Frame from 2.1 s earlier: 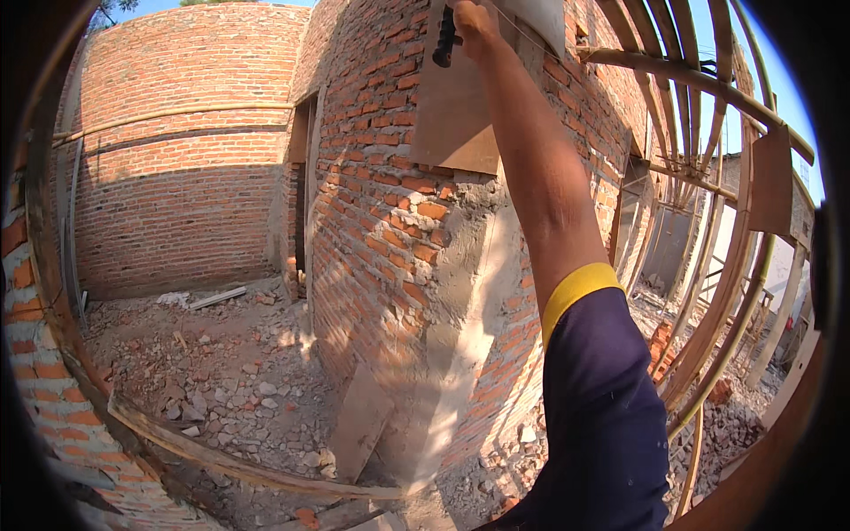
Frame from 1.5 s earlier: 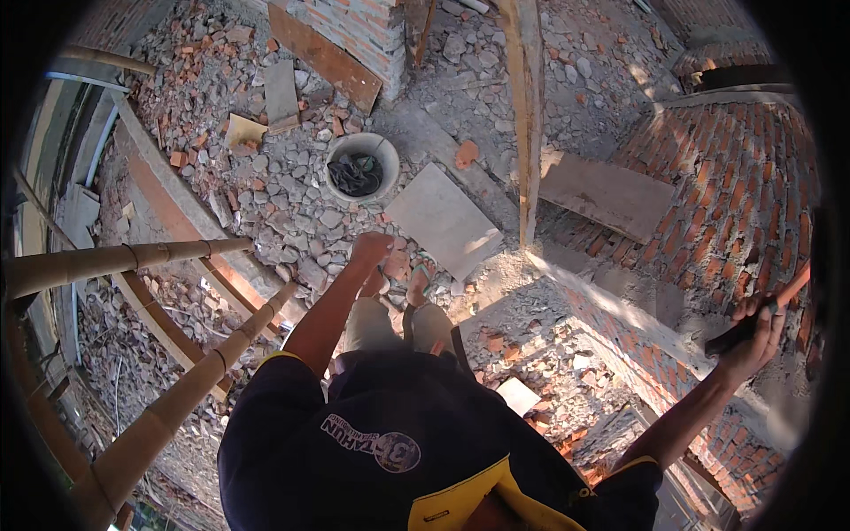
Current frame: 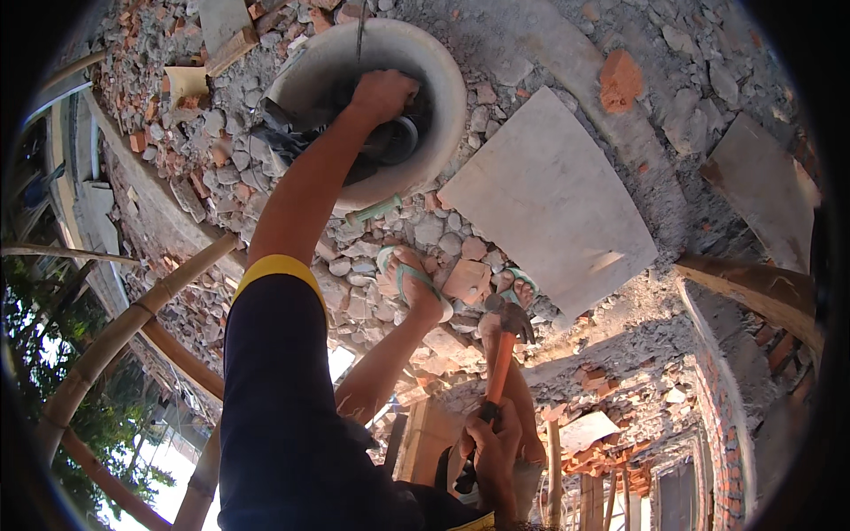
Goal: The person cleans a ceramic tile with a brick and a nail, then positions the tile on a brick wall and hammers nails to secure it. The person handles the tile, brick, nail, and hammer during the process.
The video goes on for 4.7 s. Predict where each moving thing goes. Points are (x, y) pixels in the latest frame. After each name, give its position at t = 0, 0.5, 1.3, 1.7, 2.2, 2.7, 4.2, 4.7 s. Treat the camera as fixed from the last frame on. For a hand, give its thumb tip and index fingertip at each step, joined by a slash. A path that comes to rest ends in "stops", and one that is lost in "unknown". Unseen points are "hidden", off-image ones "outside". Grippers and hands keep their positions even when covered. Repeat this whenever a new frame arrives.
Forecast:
claw hammer with orange and black handle: (497, 381) (498, 379) (506, 375) (500, 373) (496, 376) (495, 351) outside hidden
left hand: (401, 98)/(408, 95) (412, 101)/(412, 98) (404, 102)/(408, 99) (409, 103)/(413, 98) (397, 97)/(413, 91) (402, 84)/(402, 78) unknown
right hand: (469, 420)/(478, 403) (471, 417)/(480, 401) (472, 415)/(484, 401) (468, 414)/(480, 403) (469, 414)/(477, 403) (474, 383)/(482, 366) outside unknown

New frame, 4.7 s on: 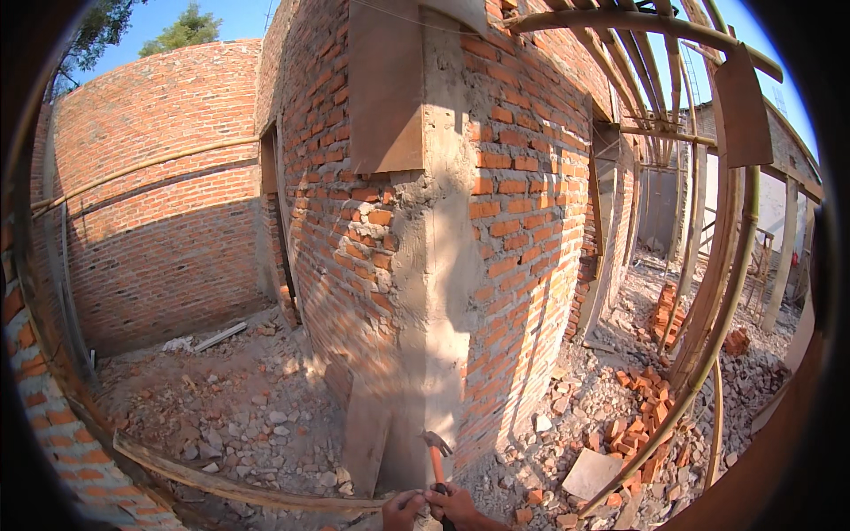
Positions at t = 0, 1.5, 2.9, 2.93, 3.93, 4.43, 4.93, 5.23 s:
claw hammer with orange and black handle: (438, 473) hidden (526, 102) (525, 92) (494, 12) (486, 12) (502, 8) (494, 11)
left hand: (422, 495)/(424, 490) outside outside outside outside outside outside outside
right hand: (423, 504)/(421, 489) (511, 378)/(510, 380) (531, 120)/(521, 110) (527, 105)/(518, 95) (489, 22)/(485, 21) (484, 19)/(480, 15) (498, 13)/(499, 9) (488, 20)/(488, 15)

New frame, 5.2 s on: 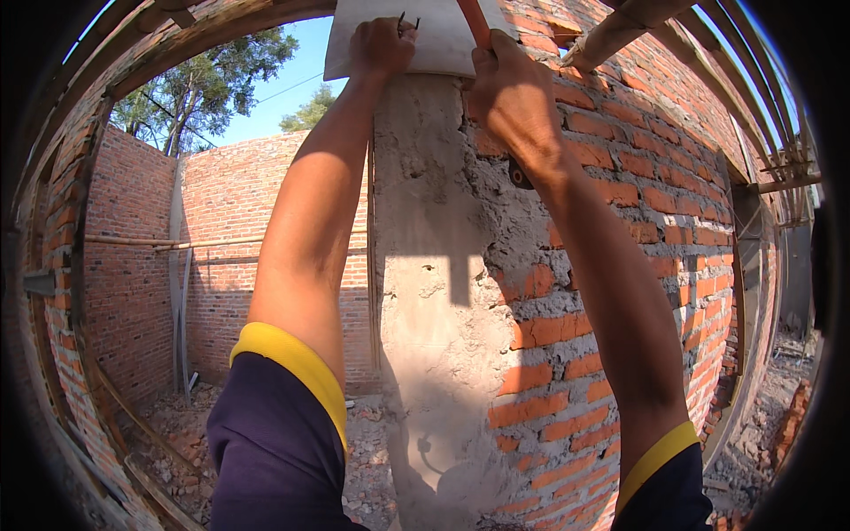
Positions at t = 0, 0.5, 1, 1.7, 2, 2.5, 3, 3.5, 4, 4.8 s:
claw hammer with orange and black handle: (479, 29) (489, 23) (466, 59) (600, 225) (588, 80) (478, 44) (478, 53) (487, 21) outside (514, 3)
dark steel nail: (401, 21) (404, 21) (403, 24) (323, 55) (330, 90) (333, 76) stops
left hand: (412, 33)/(406, 30) (413, 33)/(407, 32) (411, 34)/(405, 33) (379, 66)/(314, 74) (372, 71)/(362, 97) (371, 68)/(360, 88) stops
right hand: (473, 52)/(480, 44) (481, 42)/(486, 33) (464, 64)/(469, 67) (592, 291)/(584, 255) (570, 115)/(567, 92) (478, 66)/(483, 51) (476, 71)/(483, 57) (482, 39)/(497, 37) (482, 2)/outside (492, 19)/(507, 42)

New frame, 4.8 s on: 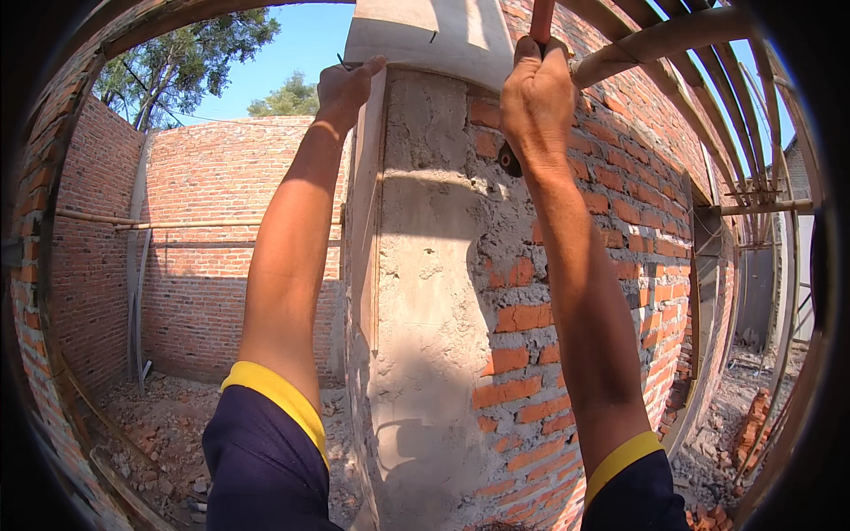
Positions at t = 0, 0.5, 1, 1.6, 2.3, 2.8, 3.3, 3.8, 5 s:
claw hammer with orange and black handle: (541, 29) (638, 22) (511, 40) (536, 45) (529, 42) (471, 71) (478, 67) (586, 174) (455, 478)
dark steel nail: (343, 61) (342, 60) (342, 62) (342, 62) (342, 63) (343, 65) (341, 66) (342, 81) hidden
left hand: (386, 59)/(372, 80) (383, 61)/(370, 78) (382, 59)/(370, 82) (382, 61)/(370, 74) (382, 61)/(371, 75) (383, 62)/(370, 85) (382, 59)/(370, 77) (367, 89)/(337, 101) (384, 502)/(420, 491)
right hand: (521, 40)/(524, 60) (553, 45)/(557, 65) (497, 38)/(515, 61) (513, 62)/(523, 83) (502, 72)/(516, 76) (451, 101)/(474, 97) (465, 83)/(481, 96) (576, 202)/(577, 217) (426, 516)/(428, 504)

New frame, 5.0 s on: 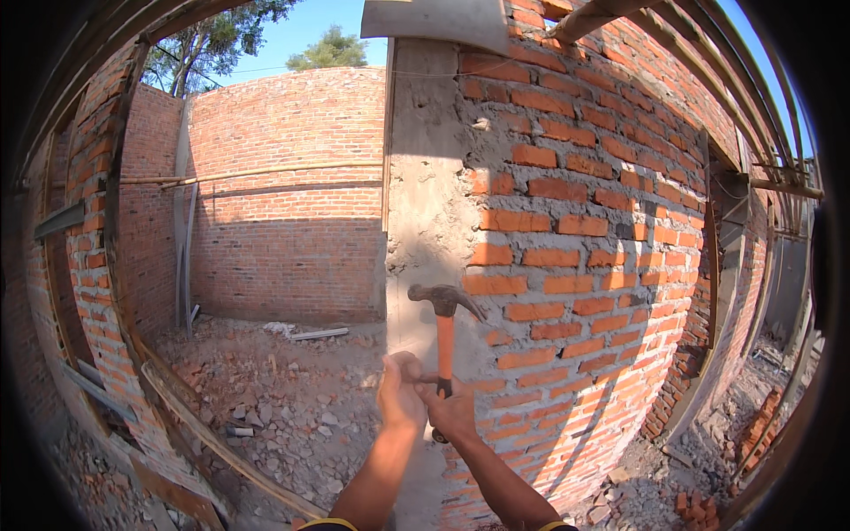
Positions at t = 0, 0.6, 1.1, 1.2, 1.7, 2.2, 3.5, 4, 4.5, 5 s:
claw hammer with orange and black handle: (445, 356) (411, 403) (408, 400) (402, 416) (379, 453) (328, 508) outside outside outside hidden
dark steel nail: hidden hidden (355, 403) (354, 408) (336, 447) (320, 525) hidden hidden hidden hidden
left hand: (381, 358)/(412, 357) (360, 382)/(383, 381) (343, 420)/(359, 418) (336, 423)/(351, 418) (311, 439)/(331, 438) (313, 509)/(330, 510) outside outside outside outside
right hand: (416, 387)/(421, 379) (399, 430)/(402, 428) (366, 425)/(364, 426) (366, 428)/(363, 435) (345, 463)/(348, 471) (323, 530)/outside outside outside stops

